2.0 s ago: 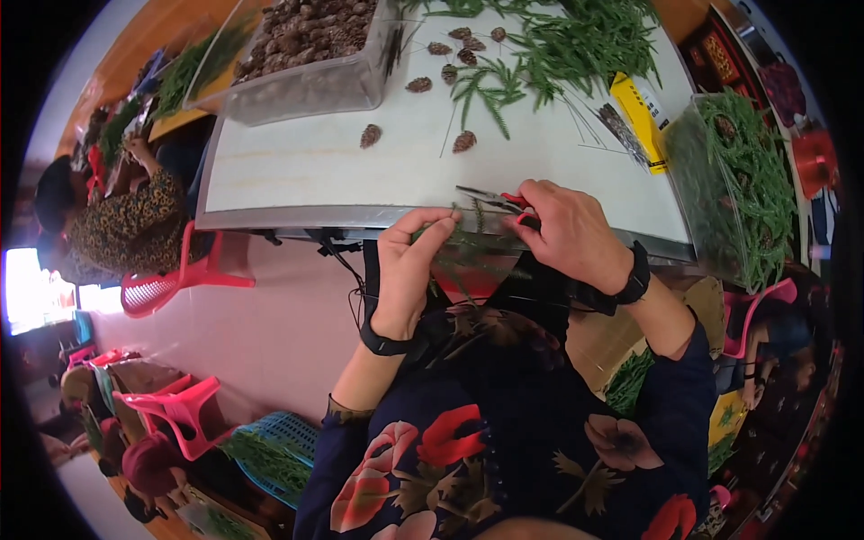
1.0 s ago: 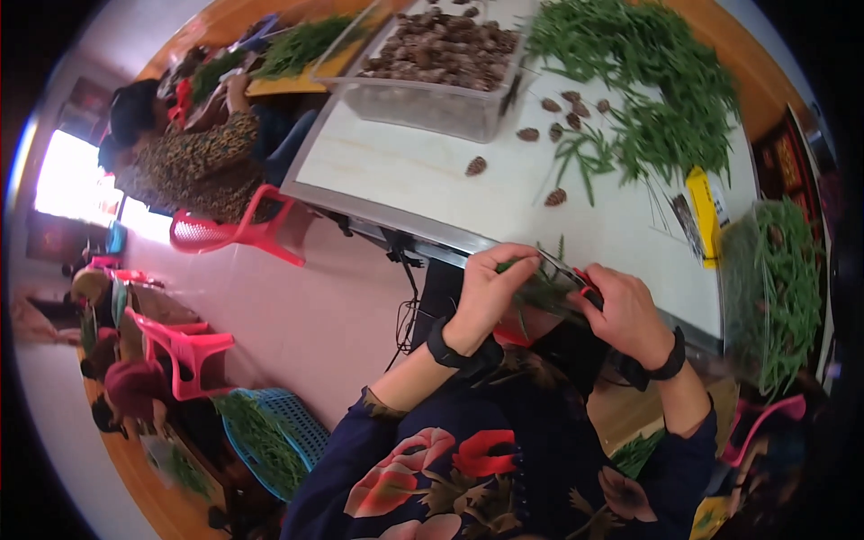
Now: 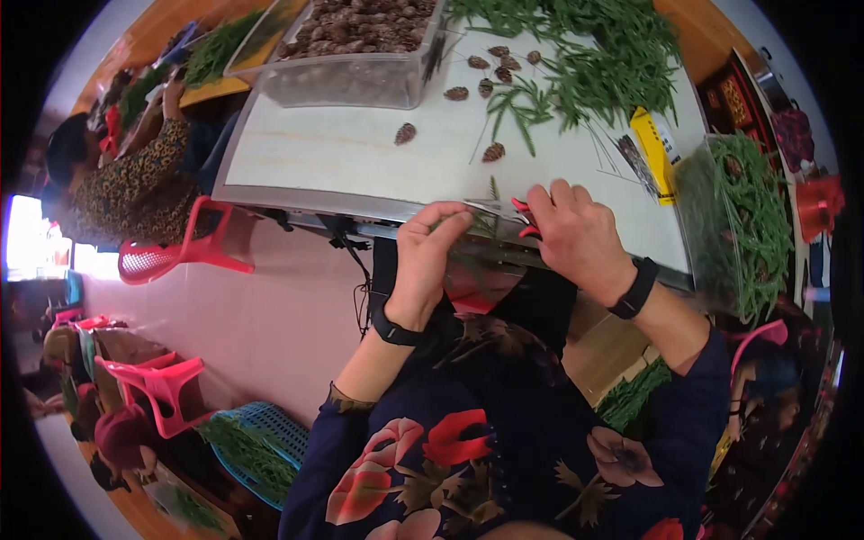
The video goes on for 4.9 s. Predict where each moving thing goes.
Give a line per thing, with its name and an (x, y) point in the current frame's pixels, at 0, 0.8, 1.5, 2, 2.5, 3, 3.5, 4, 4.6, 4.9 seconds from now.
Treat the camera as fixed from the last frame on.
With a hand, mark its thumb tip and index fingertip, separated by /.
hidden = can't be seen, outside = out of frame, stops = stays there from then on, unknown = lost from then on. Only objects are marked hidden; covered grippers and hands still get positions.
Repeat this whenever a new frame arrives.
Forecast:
red-handled pliers: (510, 213) (504, 208) (494, 198) (501, 211) (501, 222) (503, 227) (513, 222) (511, 226) (520, 240) (520, 243)
small green wreath with pine cone: (483, 236) (472, 228) (481, 227) (468, 224) (469, 231) (473, 237) (479, 240) (479, 239) (491, 252) (493, 251)
left hand: (466, 217)/(472, 210) (457, 207)/(461, 200) (459, 205)/(464, 205) (450, 208)/(456, 201) (450, 214)/(460, 207) (455, 217)/(465, 209) (456, 217)/(470, 213) (466, 220)/(470, 212) (481, 234)/(482, 222) (480, 238)/(484, 227)
right hand: (545, 226)/(541, 203) (539, 228)/(532, 194) (546, 192)/(526, 160) (515, 238)/(519, 228) (517, 253)/(512, 237) (521, 257)/(522, 247) (523, 245)/(535, 238) (520, 251)/(532, 238) (529, 259)/(539, 246) (526, 265)/(538, 249)

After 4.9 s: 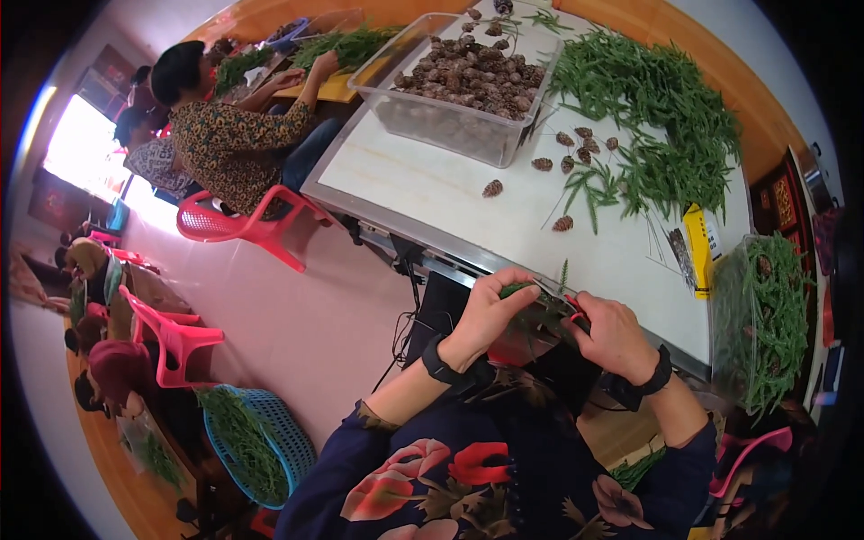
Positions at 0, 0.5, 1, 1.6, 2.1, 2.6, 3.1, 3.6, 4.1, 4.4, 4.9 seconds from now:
red-handled pliers: (567, 305) (575, 307) (611, 289) (625, 263) stops
small green wreath with pine cone: (543, 306) (553, 307) (557, 303) (560, 303) (566, 306) (567, 309) (566, 303) stops
left hand: (535, 292)/(540, 284) (550, 292)/(551, 291) (547, 291)/(548, 292) (546, 287)/(547, 291) (558, 292)/(561, 293) stops
right hand: (567, 325)/(580, 314) (572, 324)/(583, 319) (599, 306)/(612, 290) (619, 282)/(637, 257) (573, 314)/(581, 289) (565, 309)/(566, 290) stops

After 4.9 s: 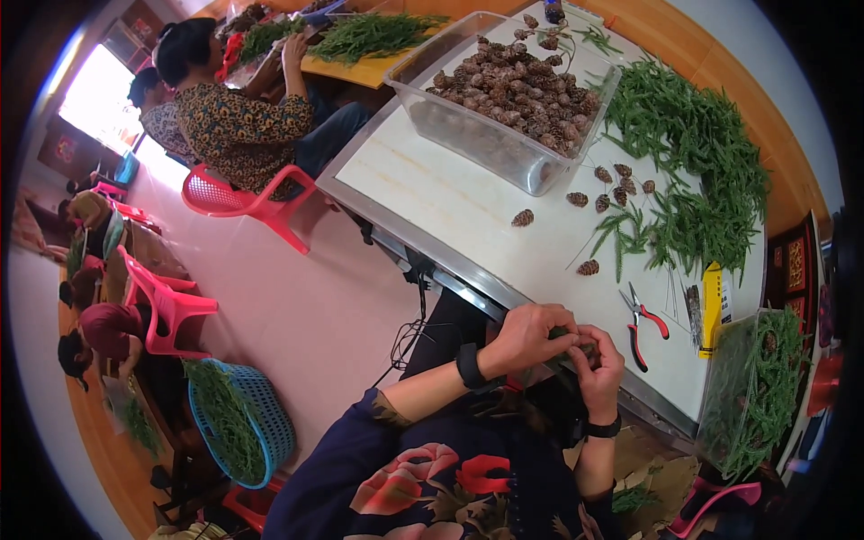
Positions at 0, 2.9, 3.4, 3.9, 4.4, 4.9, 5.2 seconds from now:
small green wreath with pine cone: (572, 346) (573, 346) (573, 346) (574, 345) (578, 343) (599, 359) (694, 367)
right hand: (570, 347)/(581, 329) (572, 349)/(581, 329) (572, 348)/(580, 329) (571, 348)/(580, 329) (573, 348)/(582, 326) (599, 360)/(607, 340) (712, 381)/(721, 364)

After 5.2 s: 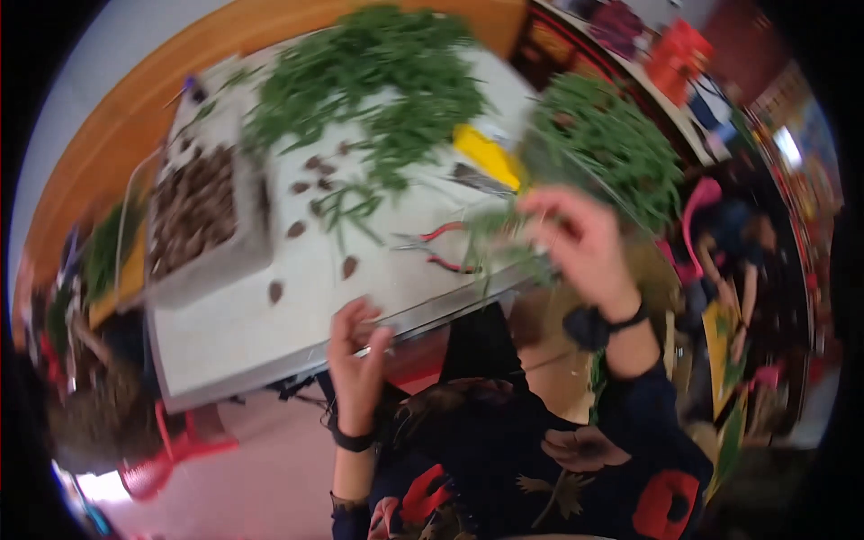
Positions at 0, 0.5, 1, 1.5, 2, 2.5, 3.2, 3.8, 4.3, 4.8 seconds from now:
pine cone on a wire: (313, 163) (313, 163) (313, 163) (313, 163) (323, 171) (423, 205) (453, 237) (456, 234) (457, 232) (479, 226)
green pine sprig ring: hidden hidden hidden hidden hidden hidden hidden hidden (383, 143) (351, 184)
left hand: (391, 330)/(367, 303) (391, 302)/(380, 294) (384, 306)/(374, 296) (381, 298)/(373, 291) (380, 297)/(371, 292) (389, 289)/(376, 283) (408, 166)/(395, 156) (416, 160)/(396, 154) (392, 148)/(384, 150) (335, 167)/(330, 164)
right hand: (537, 226)/(528, 205) (678, 138)/(676, 126) (683, 124)/(682, 117) (371, 187)/(370, 175) (324, 176)/(323, 167) (420, 214)/(430, 202) (448, 243)/(456, 231) (446, 238)/(453, 227) (444, 240)/(451, 227) (460, 230)/(468, 218)

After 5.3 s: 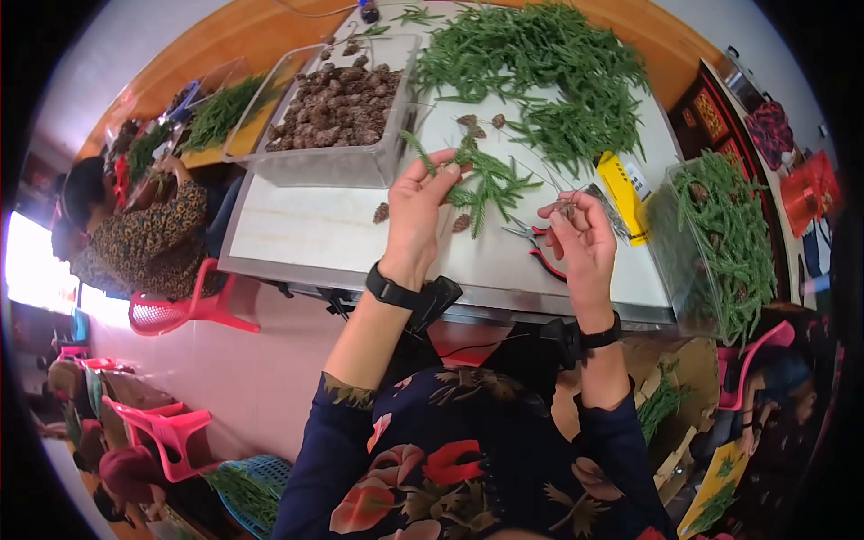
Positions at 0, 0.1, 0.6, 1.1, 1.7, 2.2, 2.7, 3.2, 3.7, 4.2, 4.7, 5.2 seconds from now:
pine cone on a wire: (566, 209) (553, 210) (514, 247) (530, 248) (563, 247) (478, 263) (477, 251) (461, 295) (522, 252) (468, 248) (466, 242) (481, 247)
green pine sprig ring: (459, 175) (463, 189) (497, 235) (512, 249) (506, 256) (454, 265) (463, 224) (443, 237) (429, 235) (440, 256) (459, 259) (465, 260)
left hand: (460, 169)/(460, 154) (465, 184)/(467, 166) (487, 229)/(482, 206) (489, 244)/(489, 222) (486, 248)/(486, 230) (444, 242)/(441, 223) (397, 232)/(419, 231) (430, 247)/(430, 234) (409, 241)/(406, 224) (425, 247)/(427, 240) (460, 260)/(461, 250) (465, 268)/(458, 260)
right hand: (559, 218)/(562, 199) (549, 217)/(553, 197) (517, 258)/(517, 234) (549, 248)/(537, 234) (584, 242)/(568, 220) (484, 269)/(479, 254) (474, 266)/(473, 245) (466, 302)/(462, 286) (507, 271)/(510, 244) (462, 264)/(468, 237) (466, 251)/(470, 225) (485, 251)/(486, 231)

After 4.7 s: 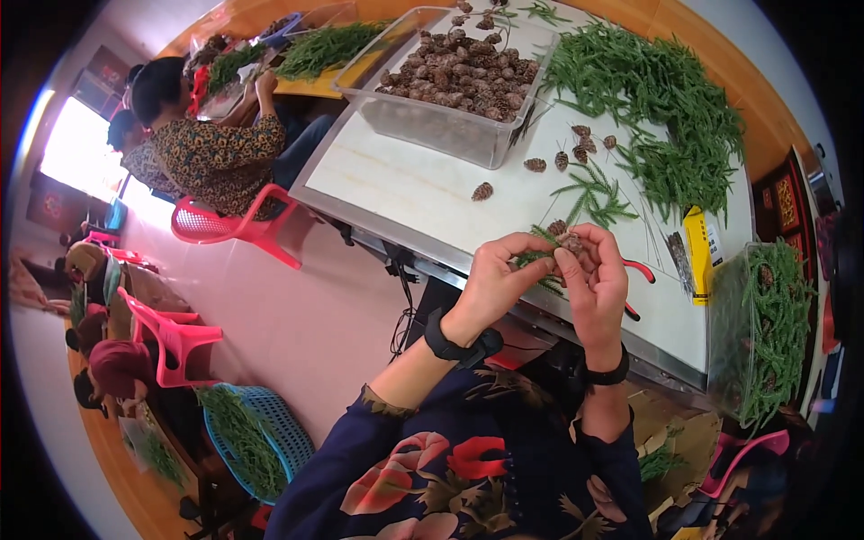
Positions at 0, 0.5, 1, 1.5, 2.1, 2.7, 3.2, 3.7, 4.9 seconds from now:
pine cone on a wire: (572, 246) (585, 255) (598, 255) (612, 252) (575, 260) (591, 264) (569, 275) (551, 279) (546, 299)
green pine sprig ring: (547, 259) (553, 262) (559, 267) (534, 245) (521, 236) (517, 234) (511, 226) (531, 247) (542, 264)
left hand: (548, 260)/(550, 251) (548, 269)/(543, 260) (552, 265)/(554, 251) (507, 236)/(516, 231) (498, 237)/(501, 227) (479, 229)/(493, 218) (482, 245)/(495, 221) (498, 248)/(499, 207) (511, 249)/(513, 215)
right hand: (560, 253)/(570, 230) (578, 260)/(582, 241) (598, 255)/(595, 241) (613, 256)/(605, 240) (563, 270)/(575, 248) (580, 272)/(587, 251) (566, 285)/(565, 264) (549, 289)/(551, 267) (542, 312)/(546, 288)

